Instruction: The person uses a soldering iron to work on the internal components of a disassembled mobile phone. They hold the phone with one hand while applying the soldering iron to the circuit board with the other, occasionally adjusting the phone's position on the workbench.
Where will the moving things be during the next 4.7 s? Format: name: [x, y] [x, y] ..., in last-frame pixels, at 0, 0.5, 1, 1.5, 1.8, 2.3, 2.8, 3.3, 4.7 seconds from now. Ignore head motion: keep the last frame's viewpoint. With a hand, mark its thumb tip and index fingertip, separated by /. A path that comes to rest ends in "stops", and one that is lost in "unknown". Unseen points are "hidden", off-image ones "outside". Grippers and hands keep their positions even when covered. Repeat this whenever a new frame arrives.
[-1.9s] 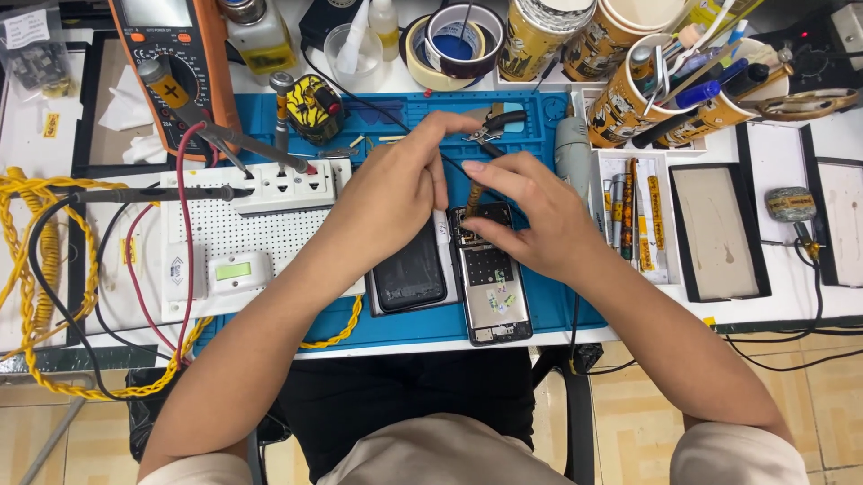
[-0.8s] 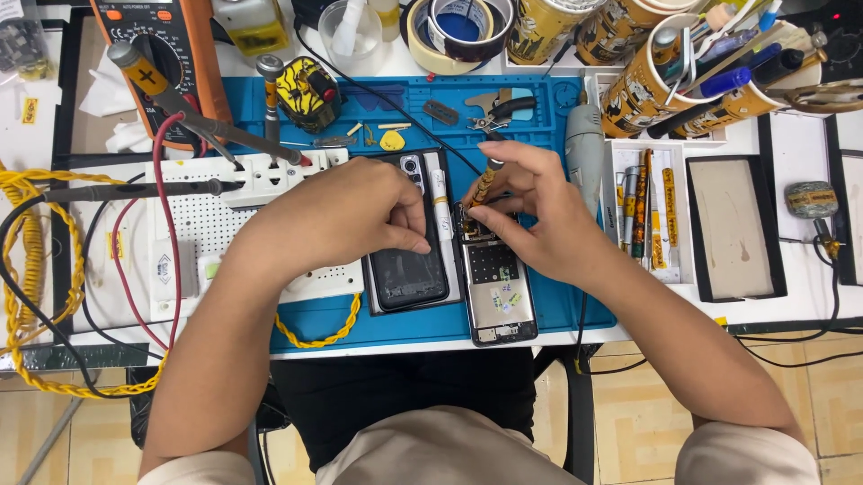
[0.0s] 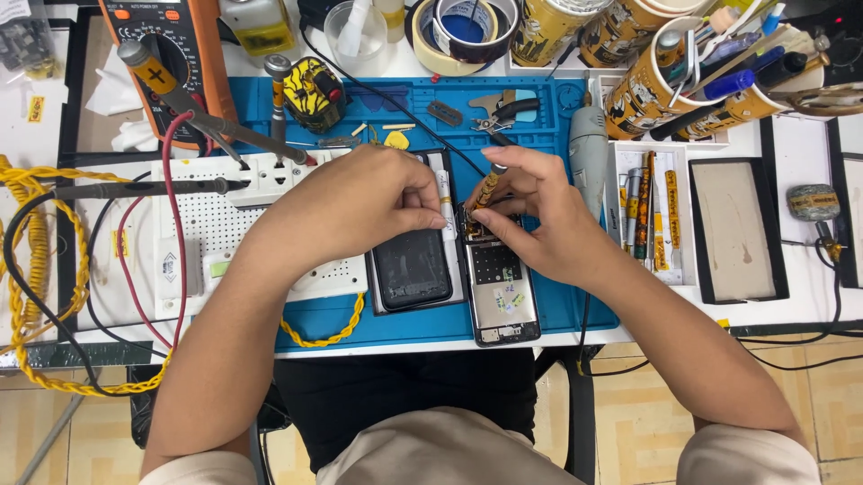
yellow-orange patterned precision screwdriver: [483, 193] [479, 217] [483, 208] [482, 213] [489, 208] [482, 212] [478, 215] [478, 201] [563, 141]
left hand: [431, 219]/[433, 218] [455, 234]/[463, 204] [503, 238]/[523, 159] [510, 236]/[516, 196] [489, 231]/[501, 188] [441, 228]/[511, 126] [419, 200]/[511, 118] [419, 184]/[487, 128] [524, 368]/[531, 336]
right hand: [485, 212]/[494, 150] [481, 231]/[482, 207] [502, 231]/[485, 196] [498, 226]/[484, 194] [504, 212]/[489, 190] [502, 212]/[488, 189] [496, 217]/[484, 191] [477, 227]/[483, 173] [588, 121]/[625, 91]

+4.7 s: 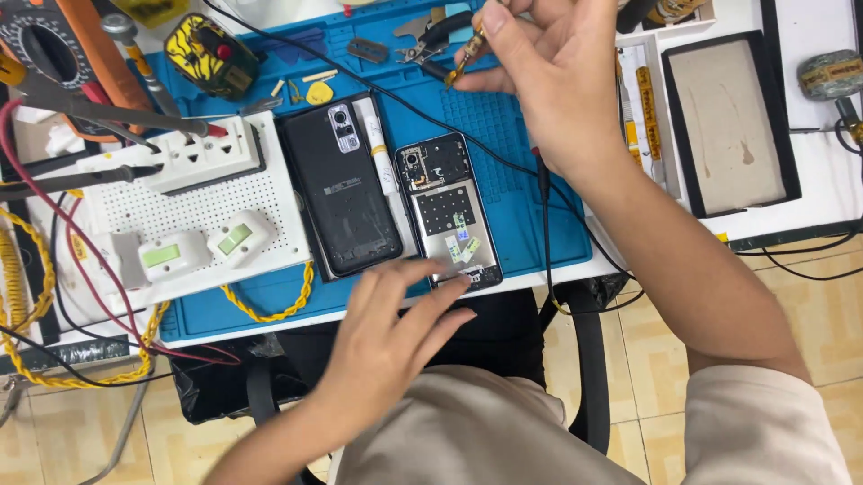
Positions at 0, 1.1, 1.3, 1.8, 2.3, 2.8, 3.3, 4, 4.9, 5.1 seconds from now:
yellow-orange patterned precision screwdriver: [469, 51] [537, 230] [536, 232] [508, 245] [498, 252] [514, 243] [504, 247] [507, 257] [518, 223] [506, 224]
left hand: [466, 314]/[462, 280] [443, 277]/[430, 267] [443, 277]/[431, 269] [445, 277]/[437, 268] [461, 280]/[446, 210] [380, 310]/[449, 269] [475, 303]/[470, 202] [472, 357]/[477, 230] [391, 260]/[395, 256] [345, 246]/[352, 226]
right hand: [491, 19]/outside [508, 238]/[581, 198] [506, 239]/[576, 203] [487, 242]/[529, 224] [504, 258]/[514, 214] [572, 267]/[542, 218] [535, 281]/[522, 225] [527, 267]/[523, 220] [503, 233]/[570, 179] [489, 238]/[547, 182]

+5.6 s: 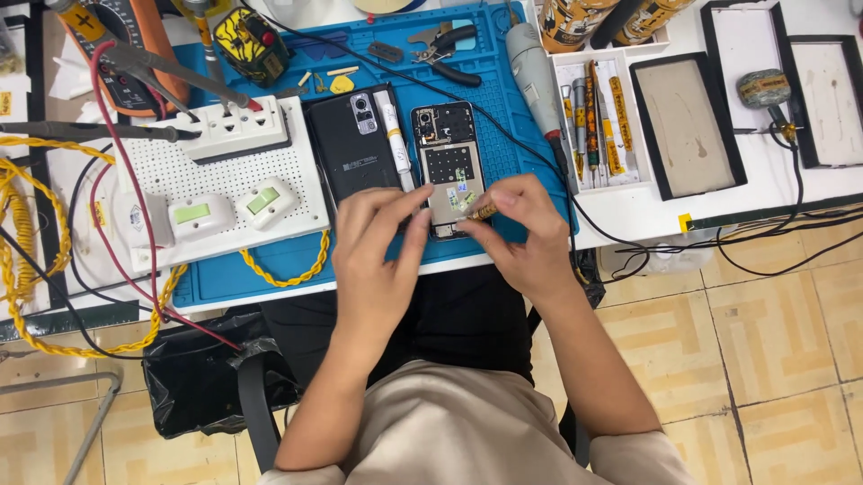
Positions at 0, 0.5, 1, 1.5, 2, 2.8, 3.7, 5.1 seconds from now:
yellow-orange patterned precision screwdriver: [485, 210] [480, 212] [473, 217] [481, 211] [485, 204] [486, 183] [461, 200] [447, 197]
left hand: [425, 213]/[430, 187] [483, 227]/[493, 180] [514, 222]/[497, 189] [481, 309]/[456, 179] [395, 288]/[433, 241] [410, 232]/[394, 212] [400, 236]/[392, 237] [429, 254]/[431, 247]
right hand: [467, 220]/[499, 187] [494, 246]/[481, 184] [492, 244]/[480, 191] [513, 247]/[491, 193] [468, 222]/[504, 168] [457, 201]/[528, 139] [446, 213]/[492, 159] [429, 207]/[470, 177]

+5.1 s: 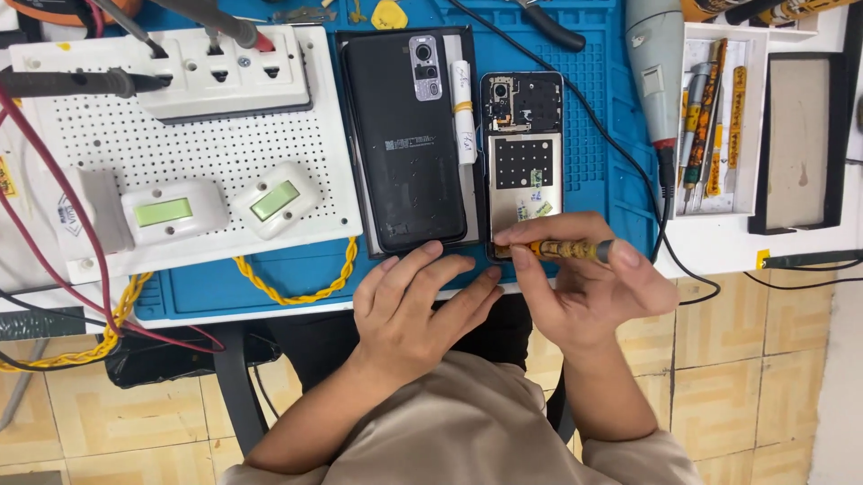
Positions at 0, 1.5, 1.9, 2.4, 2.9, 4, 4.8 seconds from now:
yellow-orange patterned precision screwdriver: [560, 251] [534, 275] [566, 298] [566, 243] [641, 240] [583, 277] [561, 301]
left hand: [489, 286]/[490, 276] [563, 254]/[548, 244] [511, 387]/[506, 318] [483, 294]/[485, 276] [481, 256]/[483, 260] [548, 314]/[594, 275] [607, 294]/[602, 282]
right hand: [513, 242]/[628, 254] [564, 323]/[561, 271] [562, 304]/[582, 261] [541, 255]/[632, 208] [605, 248]/[739, 203] [555, 274]/[608, 237] [600, 361]/[579, 296]

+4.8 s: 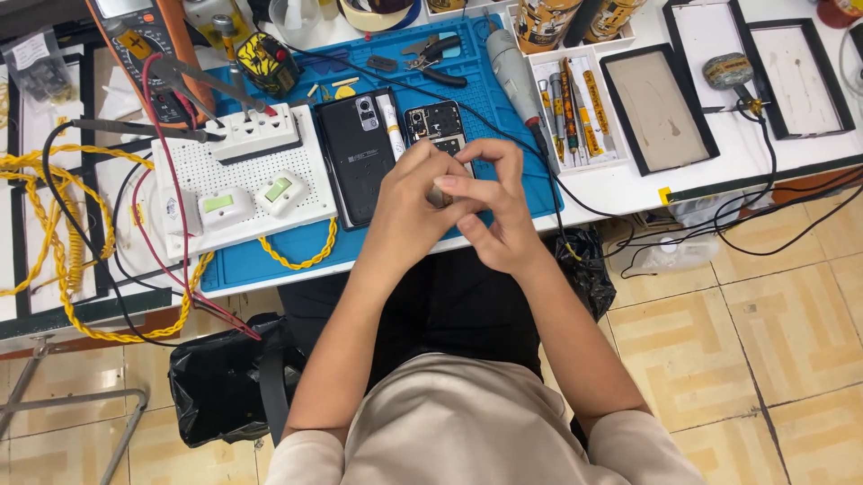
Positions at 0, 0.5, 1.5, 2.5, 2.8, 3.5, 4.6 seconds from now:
yellow-orange patterned precision screwdriver: [440, 197] [450, 196] [488, 164] [509, 168] [499, 171] [476, 188] [475, 191]
left hand: [485, 200]/[470, 186] [432, 249]/[436, 157] [454, 221]/[446, 204] [390, 186]/[390, 183] [389, 185]/[386, 178] [458, 207]/[471, 158] [473, 211]/[489, 163]
right hand: [462, 220]/[440, 183] [467, 215]/[446, 177] [472, 181]/[515, 125] [491, 183]/[537, 132] [483, 185]/[523, 137] [480, 200]/[484, 164] [493, 204]/[480, 169]

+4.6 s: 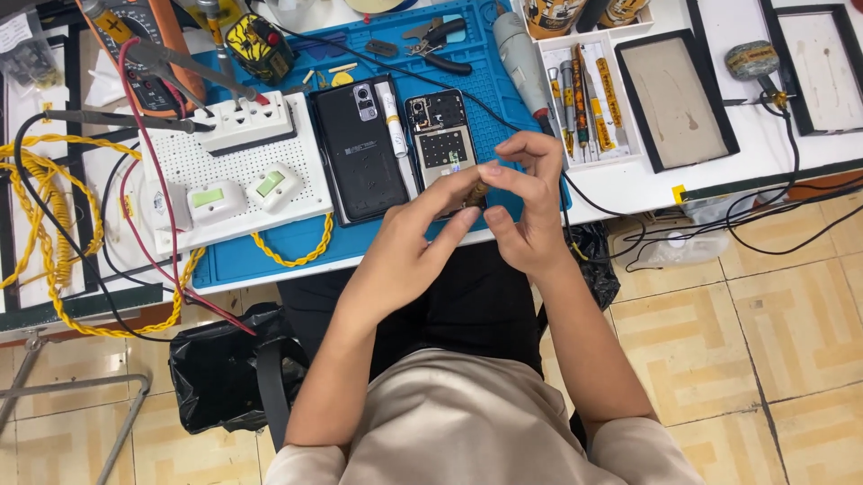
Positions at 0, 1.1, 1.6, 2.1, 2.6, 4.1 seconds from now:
yellow-orange patterned precision screwdriver: [476, 193] [508, 164] [532, 164] [510, 178] [495, 181] [497, 184]
left hand: [473, 215]/[492, 163] [454, 217]/[455, 189] [409, 186]/[410, 185] [414, 179]/[412, 161] [495, 216]/[507, 148] [409, 184]/[428, 156]
right hand: [495, 207]/[481, 169] [487, 180]/[541, 123] [511, 178]/[569, 125] [489, 189]/[531, 148] [507, 206]/[499, 152] [485, 198]/[508, 152]

